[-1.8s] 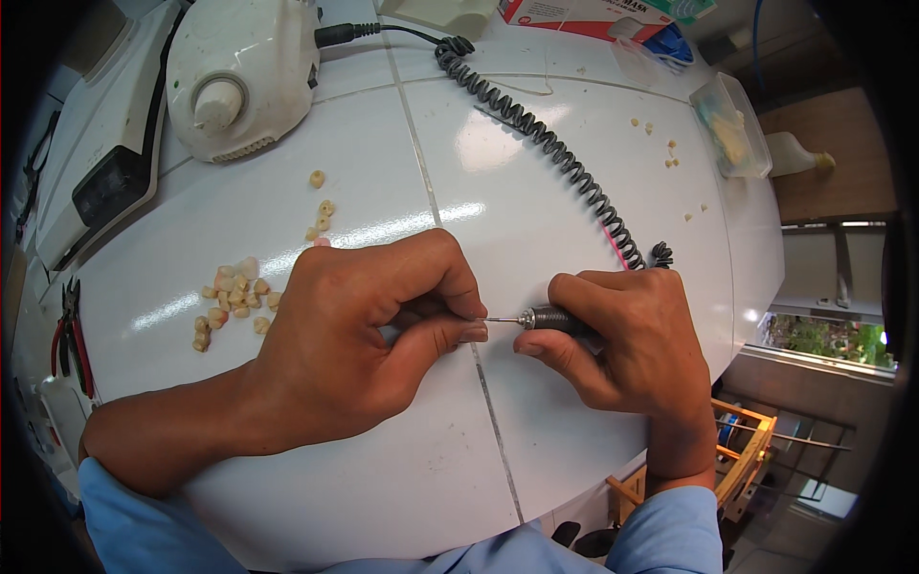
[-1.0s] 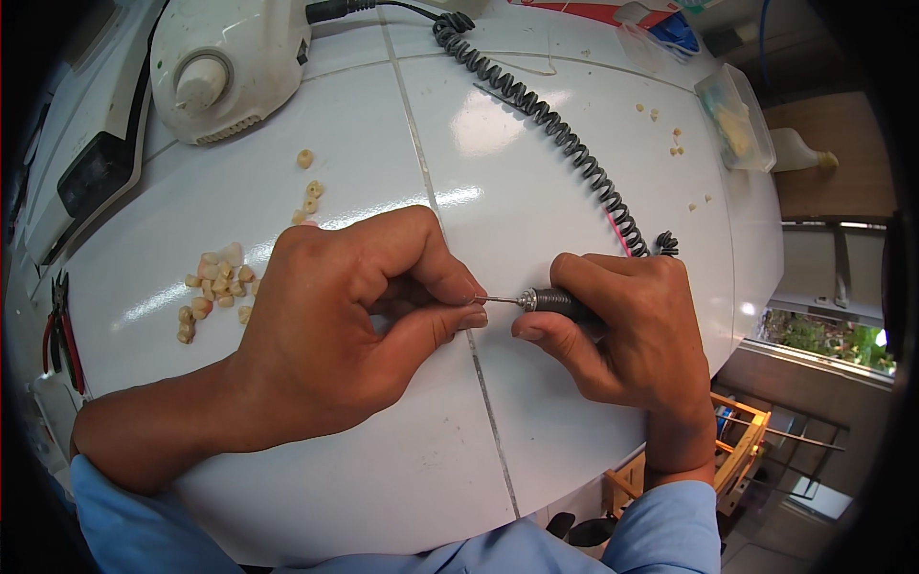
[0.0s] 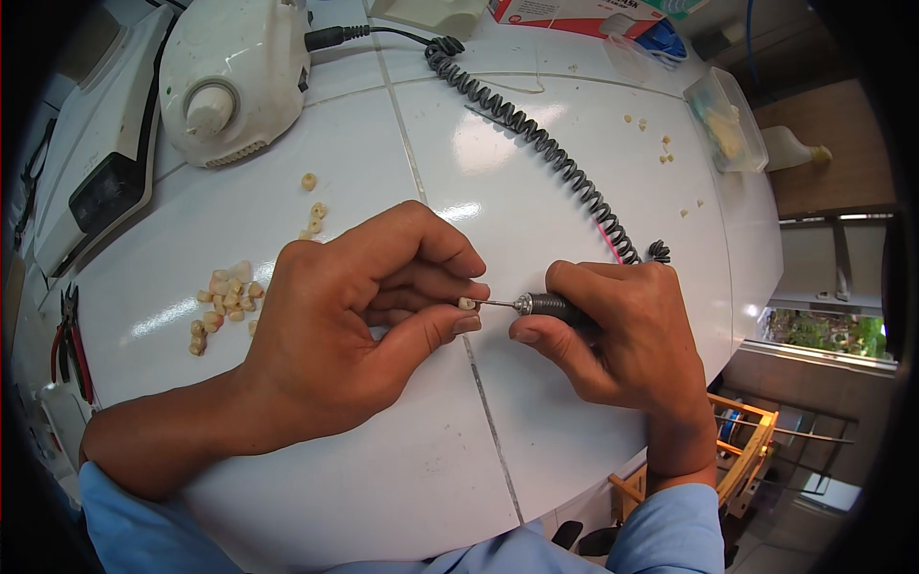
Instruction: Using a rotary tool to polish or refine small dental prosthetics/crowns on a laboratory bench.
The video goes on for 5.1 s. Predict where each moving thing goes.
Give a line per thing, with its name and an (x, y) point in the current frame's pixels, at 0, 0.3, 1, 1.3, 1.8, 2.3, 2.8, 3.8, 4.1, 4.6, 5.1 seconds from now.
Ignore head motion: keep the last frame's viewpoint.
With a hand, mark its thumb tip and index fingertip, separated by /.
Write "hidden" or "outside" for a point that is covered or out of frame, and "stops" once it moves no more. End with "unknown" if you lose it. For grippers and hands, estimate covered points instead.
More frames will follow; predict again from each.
left hand: (453, 312)/(462, 275) (454, 316)/(461, 269) (453, 312)/(461, 266) (450, 309)/(465, 260) (448, 313)/(456, 287) (451, 313)/(456, 297) (456, 319)/(447, 303) (455, 320)/(448, 301) (450, 324)/(444, 306) stops

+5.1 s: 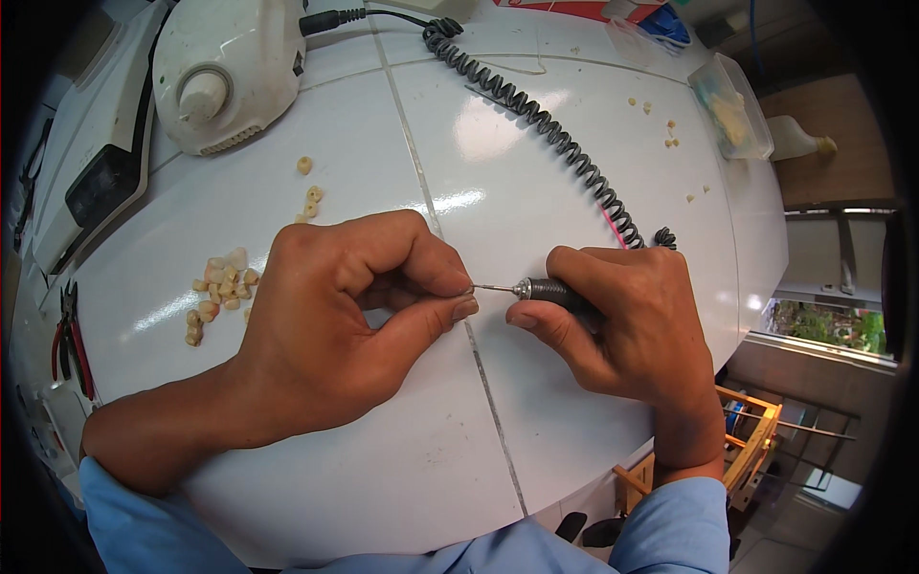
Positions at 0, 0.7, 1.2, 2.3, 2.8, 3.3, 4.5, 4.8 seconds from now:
black rotary handpiece: (551, 291) (584, 251) (579, 253) (562, 274) (565, 275) (557, 284) (565, 237) (567, 237)
small ivory dental crown: (468, 290) (473, 261) (463, 246) (453, 249) (451, 259) (450, 269) (462, 232) (466, 232)
left hand: (447, 308)/(443, 293) (457, 282)/(457, 258) (458, 264)/(470, 243) (451, 259)/(461, 235) (440, 279)/(450, 255) (436, 287)/(448, 262) (435, 249)/(447, 223) (447, 250)/(449, 222)
right hand: (511, 311)/(579, 308) (537, 277)/(603, 275) (540, 280)/(591, 264) (522, 303)/(571, 278) (528, 314)/(578, 285) (519, 323)/(579, 294) (533, 262)/(593, 241) (532, 260)/(597, 249)

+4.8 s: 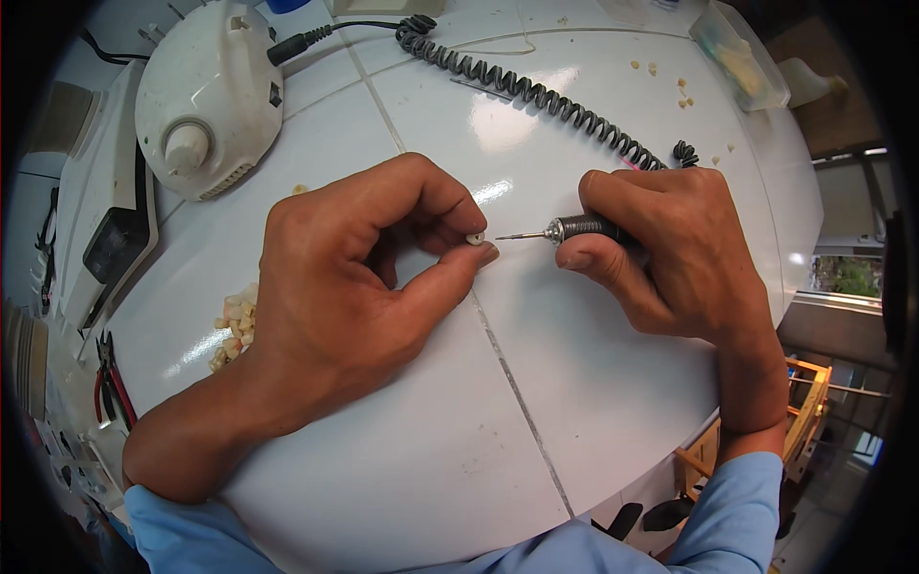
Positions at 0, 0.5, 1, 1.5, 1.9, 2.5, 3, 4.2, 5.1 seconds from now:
black rotary handpiece: (586, 227) (578, 237) (577, 239) (571, 240) (569, 240) (569, 242) (568, 243) hidden (566, 247)
small ivory dental crown: (475, 238) (479, 253) (482, 255) (477, 254) (474, 255) stops
left hand: (459, 259)/(455, 230) (475, 267)/(455, 250) (476, 270)/(461, 246) (472, 272)/(460, 250) (471, 269)/(459, 249) (461, 268)/(457, 249) (459, 266)/(451, 250) (457, 269)/(453, 253) (459, 274)/(451, 256)
right hand: (551, 257)/(622, 235) (539, 269)/(607, 242) (538, 270)/(604, 240) (533, 269)/(600, 243) (531, 270)/(598, 245) (531, 274)/(599, 245) (531, 279)/(598, 248) unknown

